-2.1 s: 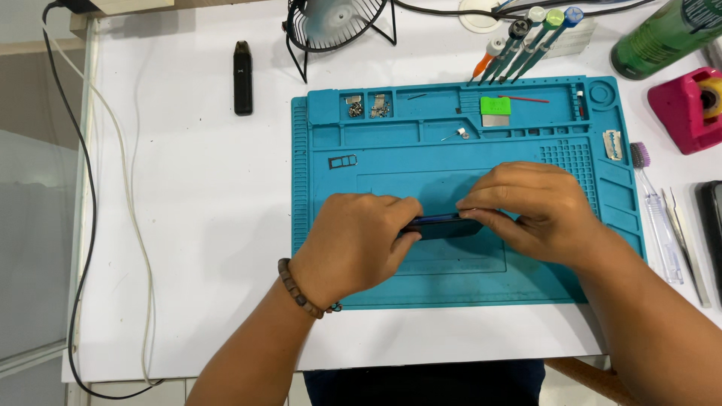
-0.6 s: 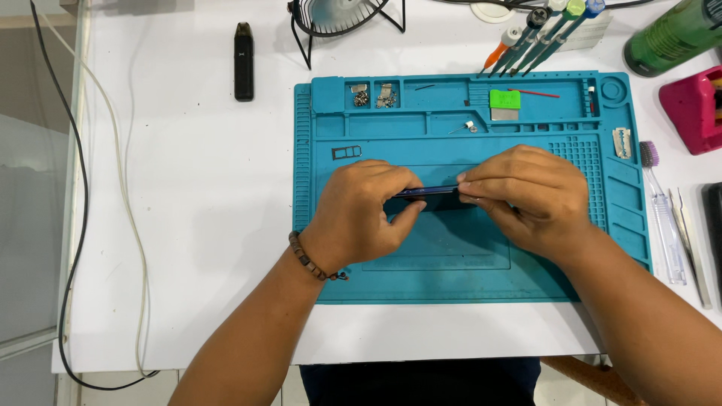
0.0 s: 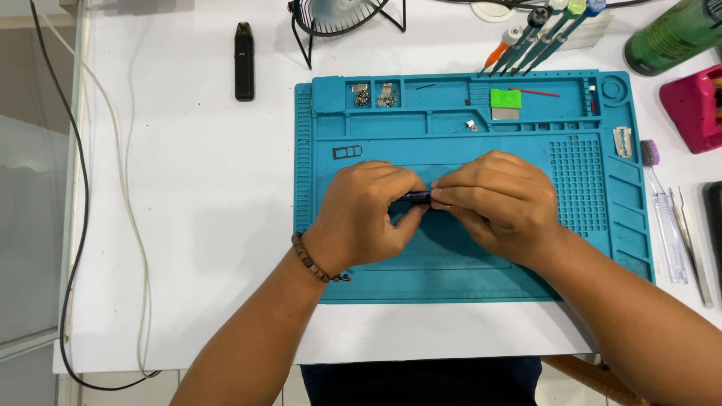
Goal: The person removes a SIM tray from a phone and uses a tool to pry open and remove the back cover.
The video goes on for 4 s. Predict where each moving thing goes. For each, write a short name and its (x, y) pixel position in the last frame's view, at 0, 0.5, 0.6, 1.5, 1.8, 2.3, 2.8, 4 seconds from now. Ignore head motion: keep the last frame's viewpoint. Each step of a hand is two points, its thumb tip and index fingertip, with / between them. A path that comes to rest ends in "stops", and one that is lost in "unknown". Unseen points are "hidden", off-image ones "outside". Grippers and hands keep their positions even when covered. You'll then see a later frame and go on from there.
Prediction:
black smartphone body: (420, 201) (438, 200) (440, 197) (424, 206) (423, 210) (421, 219) (419, 222) (442, 221)
blue phone back cover with black interior: (419, 195) (432, 181) (436, 181) (422, 200) (421, 205) (419, 214) (417, 218) (441, 217)
left hand: (422, 203)/(424, 200) (427, 197)/(430, 191) (434, 192)/(437, 187) (441, 207)/(447, 201) (444, 209)/(451, 205) (451, 219)/(446, 216) (446, 218)/(438, 220) (453, 223)/(457, 208)
right hand: (434, 196)/(435, 197) (464, 183)/(463, 185) (466, 183)/(466, 184) (452, 203)/(456, 205) (449, 203)/(452, 208) (443, 207)/(444, 218) (439, 213)/(439, 218) (456, 219)/(458, 219)

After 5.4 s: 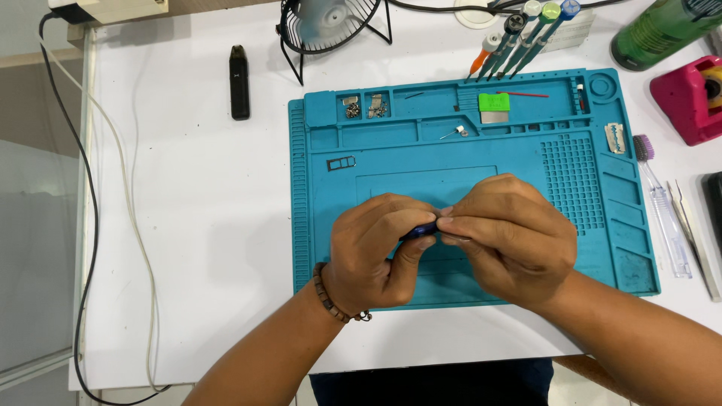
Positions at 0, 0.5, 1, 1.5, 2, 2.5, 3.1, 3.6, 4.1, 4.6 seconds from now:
blue phone back cover with black interior: (421, 229) (417, 227) (419, 240) (426, 232) (427, 235) (418, 231) (427, 230) (423, 240) (415, 233) (432, 220)
white plastic pry pick: hidden hidden hidden (480, 237) (475, 245) (462, 241) (476, 239) (454, 253) (438, 251) (465, 235)
left hand: (427, 232)/(435, 224) (421, 234)/(429, 220) (418, 248)/(425, 232) (452, 243)/(434, 230) (458, 248)/(443, 230) (451, 237)/(440, 223) (452, 239)/(454, 212) (457, 244)/(461, 221) (448, 236)/(451, 217) (448, 231)/(457, 212)
right hand: (453, 230)/(445, 225) (447, 235)/(438, 221) (447, 241)/(437, 236) (474, 231)/(463, 223) (484, 236)/(461, 222) (474, 242)/(459, 221) (481, 220)/(466, 218) (471, 241)/(447, 233) (457, 250)/(438, 232) (475, 225)/(460, 214)

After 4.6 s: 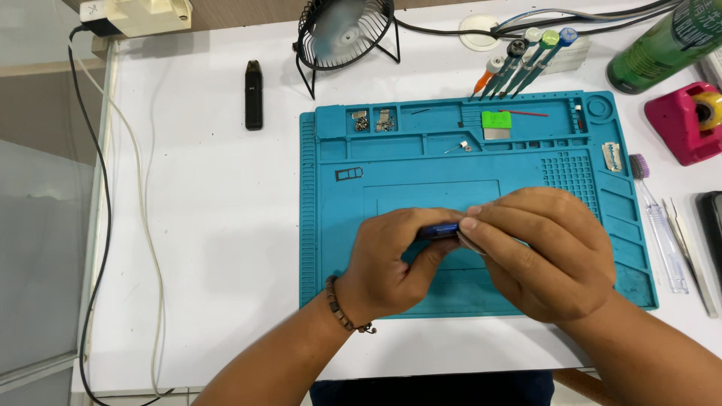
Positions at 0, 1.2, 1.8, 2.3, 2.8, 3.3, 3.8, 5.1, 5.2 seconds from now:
black smartphone body: (440, 233) (447, 240) (460, 230) (454, 226) (457, 227) (459, 231) (454, 229) (410, 202) (414, 204)
blue phone back cover with black interior: (439, 229) (447, 236) (459, 226) (455, 221) (457, 223) (459, 227) (453, 225) (385, 152) (383, 152)
white plastic pry pick: (470, 242) (462, 252) (491, 237) (485, 230) (487, 232) (479, 237) (470, 237) hidden hidden
left hand: (453, 240)/(462, 222) (451, 241)/(454, 236) (444, 232)/(444, 224) (441, 231)/(438, 225) (441, 233)/(438, 229) (444, 232)/(439, 235) (444, 237)/(442, 228) (399, 175)/(387, 163) (401, 172)/(387, 166)
right hand: (480, 233)/(465, 223) (469, 247)/(466, 235) (490, 228)/(483, 221) (485, 212)/(476, 220) (480, 227)/(480, 222) (481, 227)/(479, 224) (473, 233)/(475, 220) (472, 189)/(473, 175) (470, 184)/(468, 151)

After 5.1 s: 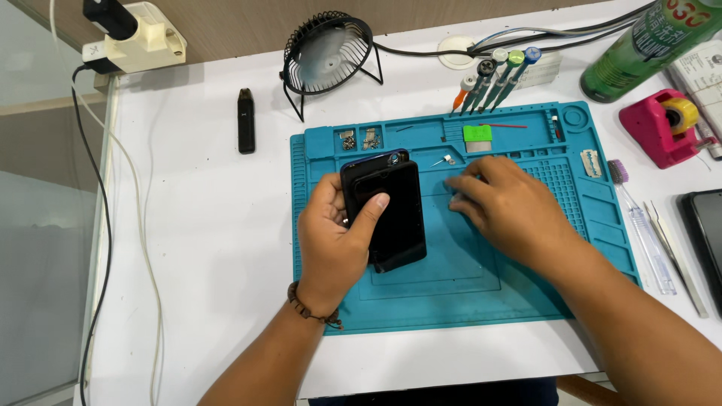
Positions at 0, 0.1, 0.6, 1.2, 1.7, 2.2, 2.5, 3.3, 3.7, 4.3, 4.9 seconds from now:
black smartphone body: (393, 218) (397, 219) (415, 217) (440, 207) (432, 198) (421, 210) (412, 241) (404, 261) (404, 263) (415, 260) (415, 260)
blue phone back cover with black interior: (367, 171) (365, 171) (373, 181) (392, 219) (373, 186) (416, 178) (412, 185) (412, 197) (411, 199) stops
left hand: (381, 192)/(369, 182) (383, 189)/(370, 184) (386, 192)/(375, 185) (372, 191)/(364, 176) (375, 201)/(347, 145) (369, 207)/(373, 153) (359, 210)/(373, 174) (357, 212)/(356, 183) (355, 206)/(355, 184) (350, 204)/(352, 184) (348, 205)/(350, 186)
right hand: (456, 202)/(455, 188) (451, 197)/(447, 166) (418, 260)/(427, 178) (451, 231)/(425, 181) (442, 229)/(451, 154) (457, 212)/(438, 181) (435, 242)/(426, 242) (419, 269)/(416, 275) (421, 277)/(414, 270) (477, 206)/(472, 185) (474, 210)/(473, 192)

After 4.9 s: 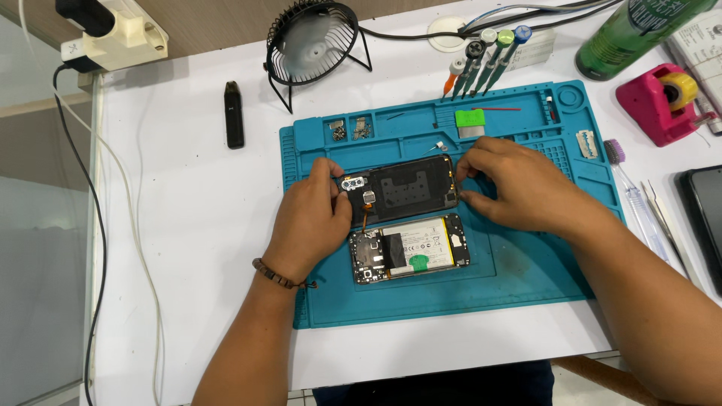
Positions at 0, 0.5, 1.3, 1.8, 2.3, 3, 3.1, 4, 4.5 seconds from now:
blue phone back cover with black interior: (398, 189) (398, 191) (404, 192) stops
SIM ejector pin with small tag: (437, 145) (437, 145) (437, 145) (437, 145) (437, 145) (434, 146) (436, 144) (549, 115) hidden
left hand: (339, 196)/(340, 177) (338, 198)/(339, 180) (351, 197)/(349, 178) (364, 207)/(347, 214) (359, 206)/(350, 204) (360, 206)/(352, 207) (364, 207)/(356, 206) (373, 201)/(354, 199) (370, 199)/(352, 189)
right hand: (467, 196)/(465, 178) (462, 196)/(465, 179) (542, 120)/(533, 105) (526, 118)/(530, 115) (470, 149)/(459, 134) (448, 142)/(446, 139) (448, 143)/(445, 138) (556, 117)/(564, 126) (463, 79)/(477, 32)

